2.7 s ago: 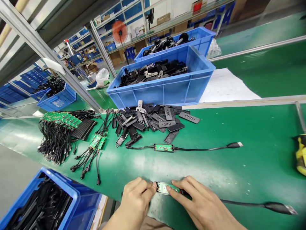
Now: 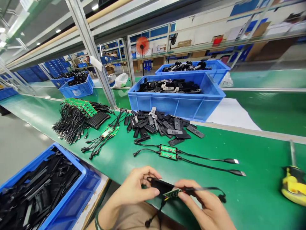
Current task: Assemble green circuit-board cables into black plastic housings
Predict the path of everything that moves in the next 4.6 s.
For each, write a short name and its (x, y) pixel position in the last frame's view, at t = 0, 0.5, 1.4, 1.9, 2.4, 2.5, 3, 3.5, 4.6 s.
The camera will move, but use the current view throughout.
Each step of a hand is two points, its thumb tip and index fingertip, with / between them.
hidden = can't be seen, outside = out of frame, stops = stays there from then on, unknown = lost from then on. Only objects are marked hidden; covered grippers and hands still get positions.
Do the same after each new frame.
green circuit-board cable: (172, 194) (174, 196) (172, 195) (171, 195) (163, 185) (164, 185) (163, 184) (162, 183) (165, 177)
black plastic housing: (162, 186) (164, 185) (174, 187) (172, 192) (165, 189) (165, 189) (165, 188) (163, 187) (164, 181)
left hand: (162, 195)/(161, 180) (165, 189)/(176, 189) (176, 196)/(179, 193) (169, 195)/(170, 198) (160, 182)/(166, 180) (160, 183)/(166, 180) (161, 183)/(165, 179) (158, 183)/(162, 175) (152, 175)/(158, 174)
right hand: (180, 194)/(175, 188) (178, 189)/(173, 183) (177, 187)/(174, 175) (175, 186)/(172, 180) (181, 190)/(178, 190) (180, 188)/(176, 191) (182, 195)/(169, 188) (171, 188)/(162, 179) (176, 184)/(165, 181)

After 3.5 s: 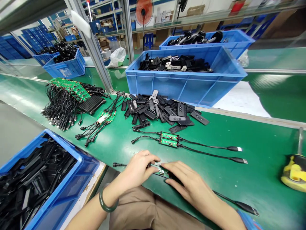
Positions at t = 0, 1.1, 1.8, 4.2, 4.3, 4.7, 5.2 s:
green circuit-board cable: (161, 171) (164, 167) (166, 161) (169, 149) stops
black plastic housing: (161, 174) (163, 169) (165, 163) hidden hidden hidden hidden
green circuit-board cable: hidden hidden hidden hidden hidden (164, 180) (174, 187)
black plastic housing: hidden hidden hidden (125, 123) (126, 130) (156, 173) (167, 185)
left hand: (156, 170)/(161, 162) (150, 163)/(157, 162) (152, 162)/(158, 157) (123, 122)/(124, 120) (123, 127)/(125, 125) (161, 164)/(162, 156) (166, 183)/(172, 171)
right hand: (170, 175)/(161, 167) (175, 171)/(163, 169) (176, 166)/(165, 162) unknown

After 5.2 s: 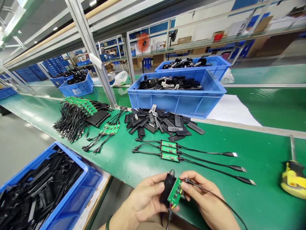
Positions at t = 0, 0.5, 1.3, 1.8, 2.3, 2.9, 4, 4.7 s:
green circuit-board cable: (175, 192) (171, 190) (165, 181) (164, 179) (162, 178) (164, 176) (168, 174) (169, 171)
black plastic housing: (168, 189) (169, 182) (165, 178) (165, 180) (166, 182) (166, 182) (166, 179) (166, 177)
left hand: (166, 186)/(173, 176) (170, 184)/(176, 182) (171, 184)/(169, 183) unknown
right hand: (179, 181)/(179, 180) (175, 182)/(173, 181) (169, 179)/(166, 177) unknown

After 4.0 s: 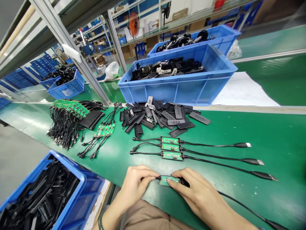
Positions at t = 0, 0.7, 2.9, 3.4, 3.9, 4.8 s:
green circuit-board cable: (170, 181) (169, 180) (172, 164) stops
black plastic housing: hidden hidden hidden (130, 118) (158, 174) (174, 190)
left hand: (154, 176)/(162, 177) (154, 177)/(159, 178) (141, 158)/(144, 158) (130, 122)/(129, 116) (158, 181)/(159, 169) (179, 204)/(184, 188)

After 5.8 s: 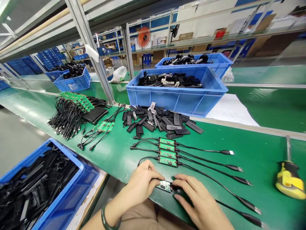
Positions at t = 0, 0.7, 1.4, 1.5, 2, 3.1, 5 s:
green circuit-board cable: (164, 185) (165, 186) (163, 185) (164, 185) (164, 184) (164, 183) (169, 167)
left hand: (159, 181)/(166, 179) (159, 181)/(166, 178) (158, 180)/(165, 179) (159, 180)/(167, 179) (151, 181)/(155, 179) (152, 177)/(155, 178) (143, 159)/(147, 162)
right hand: (178, 192)/(173, 188) (181, 191)/(170, 185) (179, 194)/(169, 187) (175, 190)/(167, 185) (174, 184)/(170, 169) (173, 187)/(167, 178) unknown

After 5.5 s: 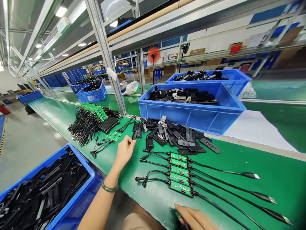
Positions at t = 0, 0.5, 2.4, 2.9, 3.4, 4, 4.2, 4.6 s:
green circuit-board cable: hidden (181, 213) hidden hidden (184, 207) (183, 205) stops
black plastic housing: (134, 135) (172, 194) hidden hidden (185, 210) stops
left hand: (135, 141)/(135, 143) (168, 191)/(178, 194) unknown

